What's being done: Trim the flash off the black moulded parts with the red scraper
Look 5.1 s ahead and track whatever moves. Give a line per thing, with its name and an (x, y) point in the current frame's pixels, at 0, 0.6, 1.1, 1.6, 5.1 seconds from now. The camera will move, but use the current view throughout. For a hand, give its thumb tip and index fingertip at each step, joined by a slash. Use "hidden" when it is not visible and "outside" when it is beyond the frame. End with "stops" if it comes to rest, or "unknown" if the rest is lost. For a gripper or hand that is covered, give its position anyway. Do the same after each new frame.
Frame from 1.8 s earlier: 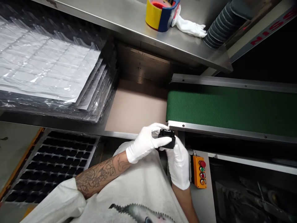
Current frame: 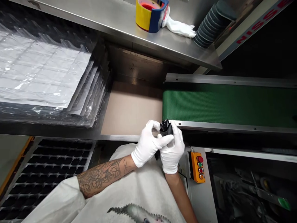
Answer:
black moulded plastic part: (166, 129) (161, 127) (167, 131) (179, 133) hidden
left hand: (171, 136)/(161, 131) (167, 134)/(156, 137) (164, 132)/(160, 139) (155, 125)/(156, 133) unknown
right hand: (159, 134)/(172, 122) (168, 136)/(166, 122) (175, 136)/(167, 125) (185, 134)/(171, 126) outside

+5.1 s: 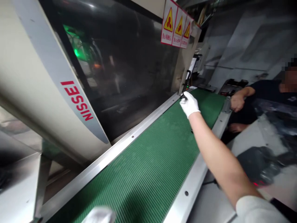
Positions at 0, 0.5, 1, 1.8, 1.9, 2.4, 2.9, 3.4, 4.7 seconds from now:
black moulded plastic part: (183, 97) outside outside hidden hidden hidden outside outside hidden
black moulded plastic part: (192, 131) (199, 129) (189, 127) hidden hidden outside outside outside outside
right hand: (185, 91)/(181, 91) outside/(211, 214) outside unknown

